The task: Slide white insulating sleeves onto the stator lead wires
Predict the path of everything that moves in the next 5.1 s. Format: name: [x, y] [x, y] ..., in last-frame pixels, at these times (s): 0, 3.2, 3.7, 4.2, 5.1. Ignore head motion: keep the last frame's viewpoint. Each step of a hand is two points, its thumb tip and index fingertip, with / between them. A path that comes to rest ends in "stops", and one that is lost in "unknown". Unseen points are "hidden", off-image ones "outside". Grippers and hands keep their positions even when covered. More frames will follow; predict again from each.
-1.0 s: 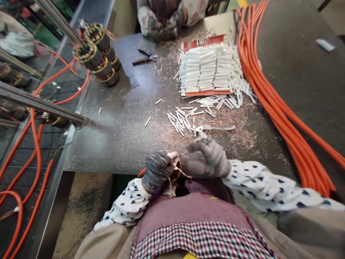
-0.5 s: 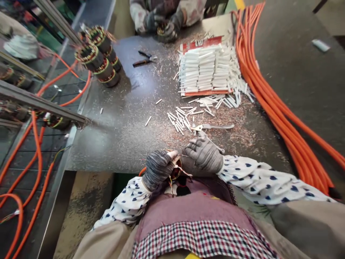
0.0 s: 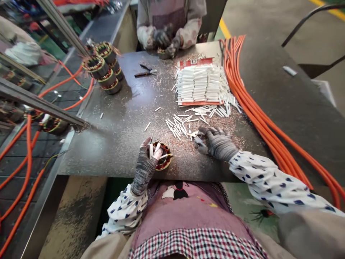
copper-wound stator: [161, 156] [164, 160] [166, 163] [165, 163] hidden
grey-handled snips: [198, 135] [197, 134] [203, 141] stops
left hand: [159, 148]/[151, 138] [175, 152]/[161, 149] [176, 167]/[172, 167] [182, 174]/[181, 173] [182, 160]/[178, 156]
right hand: [199, 143]/[201, 131] [196, 143]/[199, 130] [182, 185]/[181, 170] [186, 180]/[180, 178] [188, 177]/[185, 166]

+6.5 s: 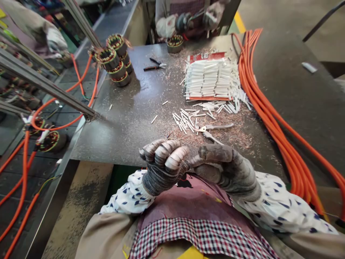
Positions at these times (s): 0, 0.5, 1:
left hand: [193, 154]/[186, 150] [196, 166]/[181, 163] [183, 160]/[173, 154]

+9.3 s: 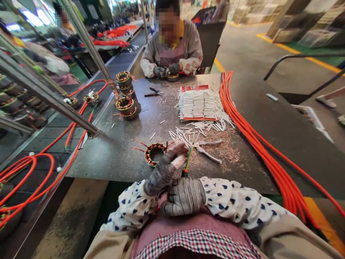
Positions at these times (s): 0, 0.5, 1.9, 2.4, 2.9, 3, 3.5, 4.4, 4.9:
orange power cable: [182, 178] [179, 189] [180, 188] [176, 186] [177, 186] [177, 188] hidden hidden hidden
white insulating sleeve: hidden hidden [181, 164] [179, 161] [178, 163] [178, 163] [183, 169] [187, 166] [186, 167]
white insulating sleeve: hidden hidden hidden hidden [197, 111] [198, 111] [198, 135] [192, 161] [191, 162]
left hand: [189, 160]/[187, 150] [178, 155]/[183, 164] [186, 156]/[184, 164] [183, 155]/[185, 163] [184, 155]/[182, 167] [183, 155]/[181, 168] [190, 161]/[184, 171] [194, 159]/[192, 164] [194, 158]/[193, 164]
right hand: [165, 205]/[166, 206] [192, 129]/[191, 127] unknown

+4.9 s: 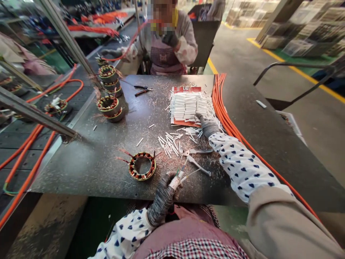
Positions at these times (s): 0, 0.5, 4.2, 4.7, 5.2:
copper-wound stator: [142, 166] [142, 166] [144, 177] [145, 188] [152, 188]
left hand: [183, 174]/[182, 178] [176, 178]/[177, 192] [155, 185]/[154, 183] [139, 175]/[140, 179] [156, 174]/[157, 170]

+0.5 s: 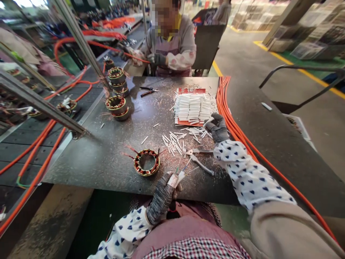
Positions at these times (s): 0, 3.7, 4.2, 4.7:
copper-wound stator: [147, 163] [148, 172] [149, 183] [155, 184]
left hand: [180, 173]/[180, 187] [158, 180]/[157, 178] [144, 169]/[145, 174] [159, 170]/[160, 166]

